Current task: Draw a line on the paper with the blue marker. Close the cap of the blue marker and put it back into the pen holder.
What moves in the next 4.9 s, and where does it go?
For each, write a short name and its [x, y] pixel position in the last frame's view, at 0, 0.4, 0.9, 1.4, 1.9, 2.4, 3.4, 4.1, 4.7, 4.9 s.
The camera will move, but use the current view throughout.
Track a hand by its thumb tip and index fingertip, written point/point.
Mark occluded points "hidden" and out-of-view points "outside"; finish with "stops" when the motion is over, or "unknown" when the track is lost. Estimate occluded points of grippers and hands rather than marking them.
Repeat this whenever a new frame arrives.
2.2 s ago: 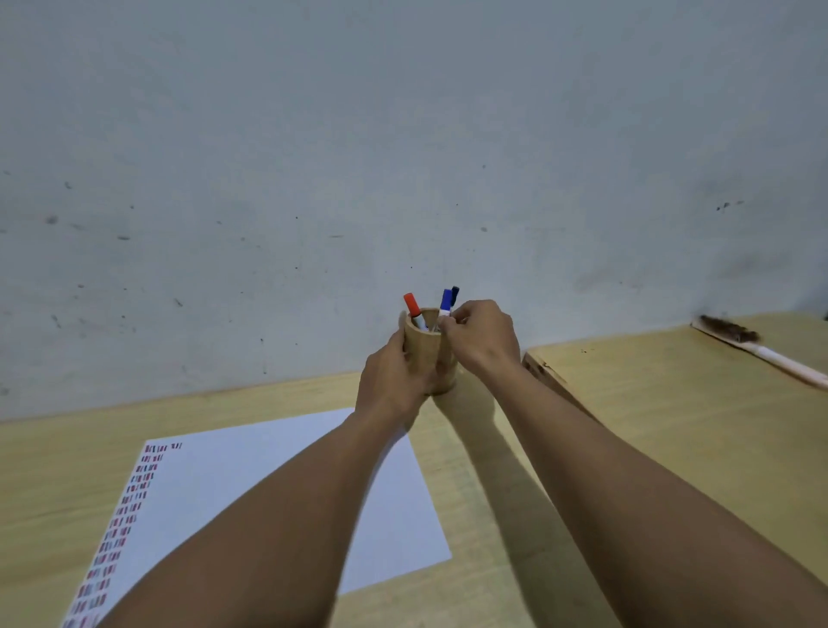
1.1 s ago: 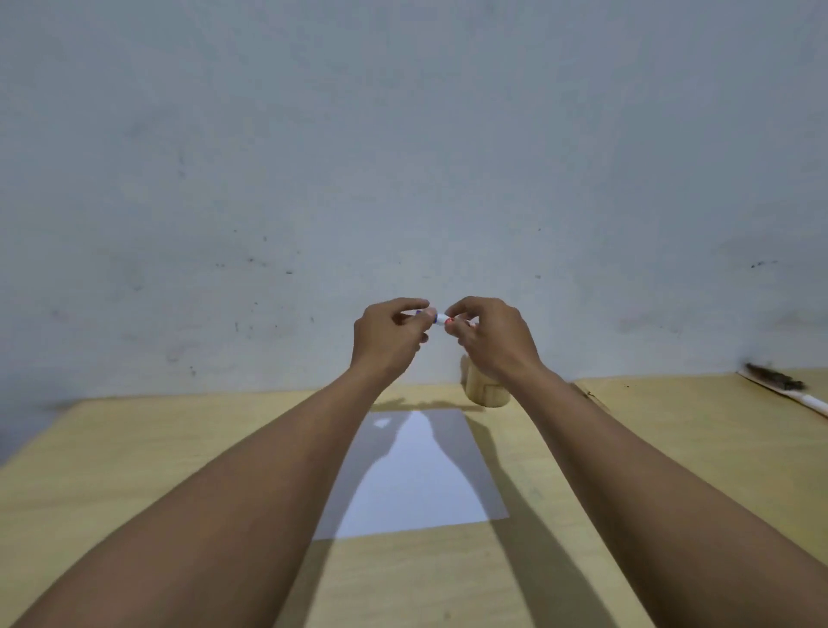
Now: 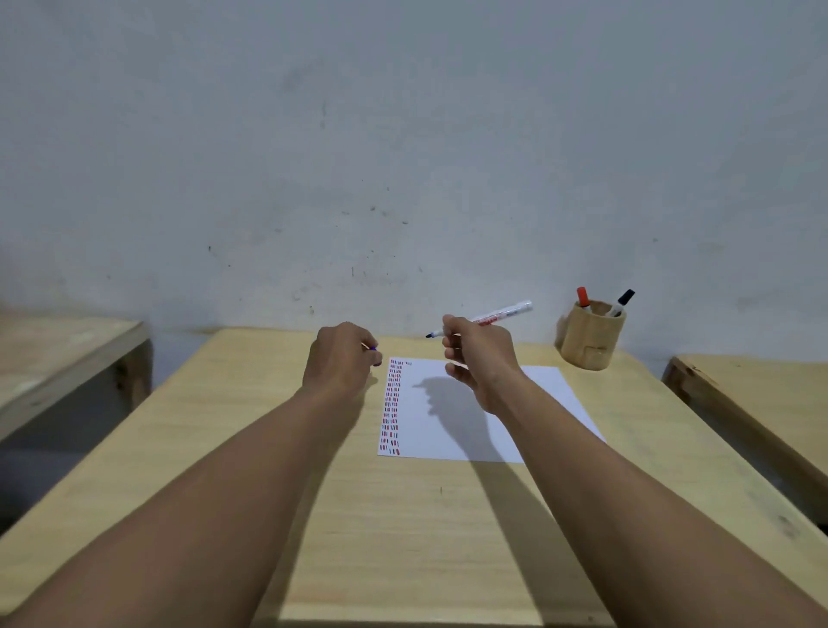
blue marker: [484, 319] [465, 329] [441, 338] [439, 340] [446, 333] [463, 320] [505, 300] [581, 284] [617, 281] [605, 297]
blue marker cap: [373, 347] [376, 371] [375, 373] [375, 373] [375, 373] [385, 330] [493, 297] [568, 257] [629, 255] [607, 276]
left hand: [373, 358]/[374, 353] [367, 353]/[356, 333] [346, 370]/[349, 350] [348, 370]/[349, 351] [360, 363]/[360, 341] [393, 330]/[392, 325] [493, 286]/[501, 289] [564, 252]/[577, 267] [612, 336]/[575, 313] [603, 336]/[584, 323]
right hand: [446, 324]/[446, 333] [435, 338]/[433, 347] [419, 349]/[425, 365] [416, 352]/[420, 369] [417, 337]/[420, 349] [437, 321]/[435, 329] [510, 294]/[503, 305] [592, 289]/[584, 299] [628, 277]/[622, 283] [608, 302]/[615, 317]

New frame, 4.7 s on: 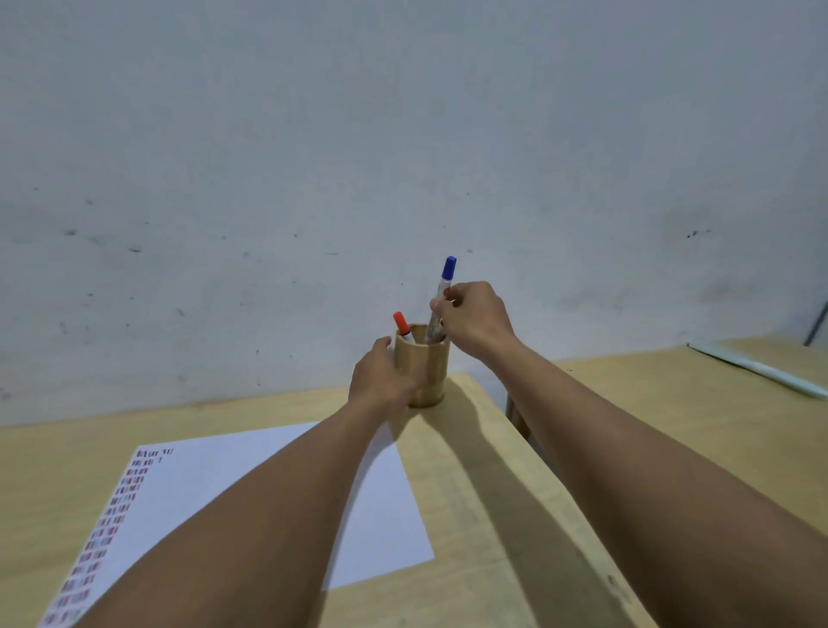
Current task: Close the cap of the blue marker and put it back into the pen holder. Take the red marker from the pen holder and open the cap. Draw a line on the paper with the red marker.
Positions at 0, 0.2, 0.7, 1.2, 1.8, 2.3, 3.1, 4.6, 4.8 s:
blue marker: [440, 299] [433, 317] [415, 324] stops
blue marker cap: [449, 268] [433, 292] [413, 311] stops
red marker: [406, 334] [406, 334] [409, 329] [408, 309] [359, 292] [322, 297] [230, 381] [213, 409] [214, 411]
red marker cap: [401, 322] [401, 322] [404, 317] [406, 293] [338, 286] [255, 293] [66, 432] [73, 476] [73, 476]
left hand: [434, 367]/[398, 341] [427, 366]/[410, 352] [414, 385]/[408, 357] [414, 385]/[402, 352] [336, 316]/[330, 282] [232, 285]/[245, 292] [72, 446]/[81, 434] [32, 505]/[62, 472] [32, 505]/[61, 467]
right hand: [439, 296]/[437, 303] [428, 326]/[437, 342] [413, 329]/[418, 334] [408, 306]/[410, 308] [358, 288]/[357, 292] [268, 282]/[264, 326] [170, 403]/[161, 414] [176, 439]/[187, 460] [177, 440]/[188, 458]

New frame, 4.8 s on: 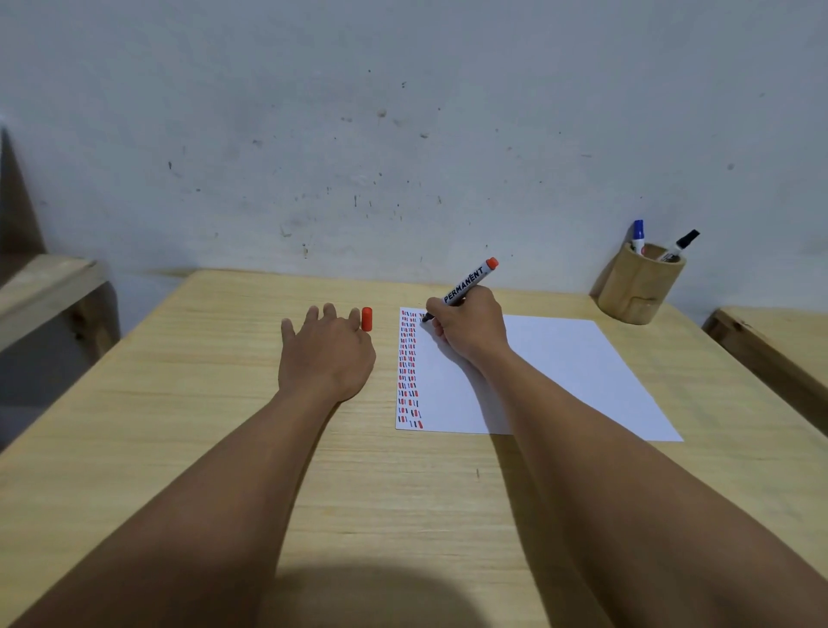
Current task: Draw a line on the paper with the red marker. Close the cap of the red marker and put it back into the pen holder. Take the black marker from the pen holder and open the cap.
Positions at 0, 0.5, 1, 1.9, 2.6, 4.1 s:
red marker: [462, 289] [474, 275] [499, 258] [608, 229] [705, 202] [641, 241]
red marker cap: [366, 319] [366, 319] [396, 279] [582, 222] [705, 168] [643, 227]
black marker: [675, 249] [675, 249] [675, 249] [675, 249] hidden [693, 230]
black marker cap: [687, 238] [687, 238] [687, 238] [687, 238] hidden [695, 217]
left hand: [353, 330]/[353, 310] [370, 318]/[355, 290] [410, 281]/[406, 275] [587, 208]/[580, 202] [655, 193]/[653, 183] [656, 292]/[628, 268]
right hand: [436, 307]/[439, 323] [441, 283]/[445, 294] [474, 261]/[469, 271] [616, 219]/[606, 233] [711, 211]/[695, 221] [686, 230]/[693, 229]

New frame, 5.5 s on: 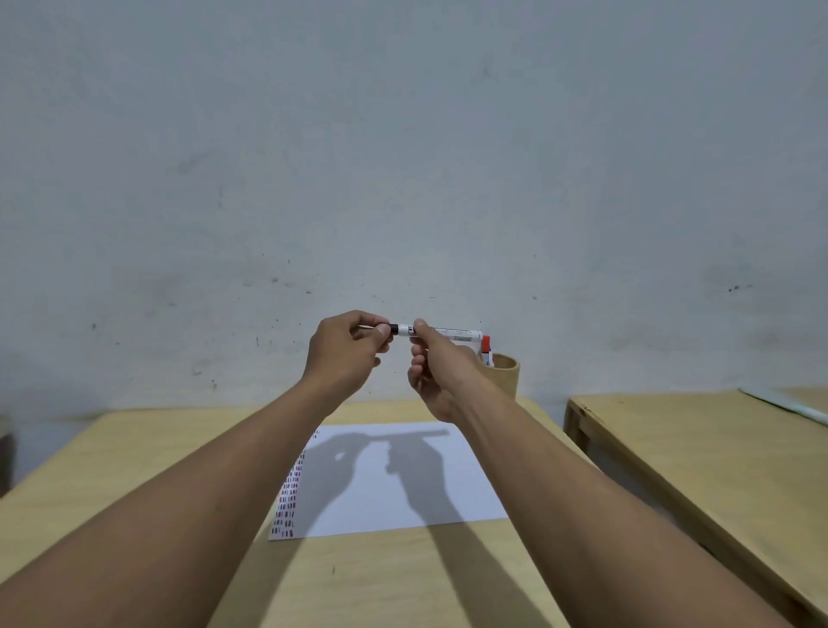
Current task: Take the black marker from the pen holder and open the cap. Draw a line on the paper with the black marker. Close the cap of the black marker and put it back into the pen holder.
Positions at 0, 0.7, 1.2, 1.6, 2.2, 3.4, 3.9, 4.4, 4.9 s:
black marker: [433, 333] [385, 353] [365, 390] [359, 394] [348, 406] [355, 389] [388, 372] [402, 361] [400, 361]
black marker cap: [391, 329] [313, 349] [276, 426] [278, 445] [278, 445] [271, 423] [328, 380] [356, 369] [384, 355]
left hand: [380, 328]/[389, 329] [305, 338]/[312, 356] [265, 438]/[283, 433] [258, 448]/[256, 415] [255, 457]/[258, 437] [269, 427]/[279, 422] [320, 374]/[326, 376] [350, 361]/[357, 366] [376, 341]/[384, 347]
right hand: [413, 324]/[408, 341] [368, 348]/[362, 352] [349, 393]/[343, 392] [337, 403]/[339, 413] [330, 419]/[335, 434] [341, 391]/[336, 400] [371, 366]/[368, 377] [381, 351]/[381, 363] [403, 349]/[413, 361]

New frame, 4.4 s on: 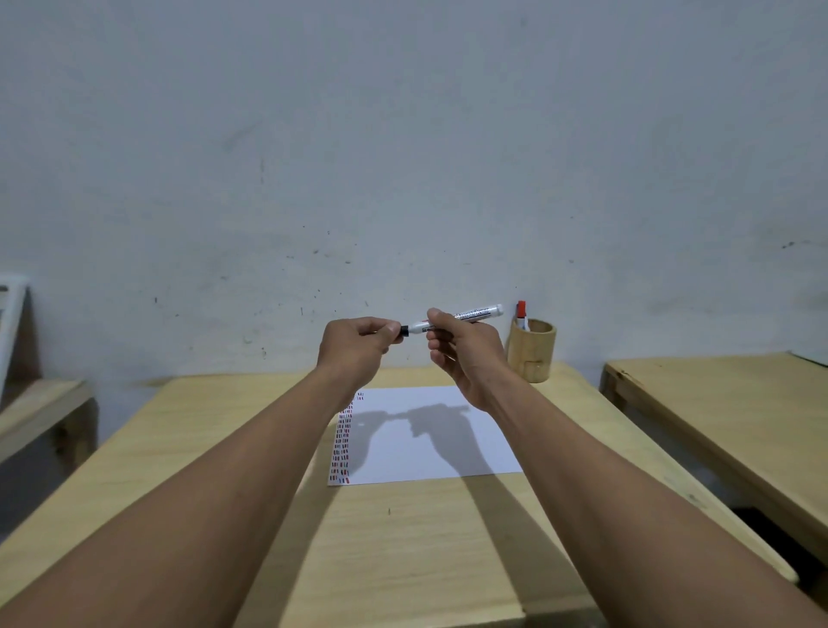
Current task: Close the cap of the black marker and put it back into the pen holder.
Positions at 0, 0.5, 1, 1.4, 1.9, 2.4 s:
black marker: [448, 321] [443, 322] [478, 313] [543, 289] [546, 306] [536, 322]
black marker cap: [401, 331] [427, 318] [465, 275] [551, 253] [548, 291] [532, 310]
left hand: [397, 323]/[404, 328] [421, 304]/[428, 309] [446, 262]/[452, 288] [506, 328]/[488, 319] [540, 356]/[520, 341] [534, 361]/[517, 340]
right hand: [426, 314]/[425, 325] [446, 312]/[454, 324] [473, 315]/[474, 324] [535, 287]/[535, 292] [547, 309]/[546, 319] [541, 319]/[548, 336]

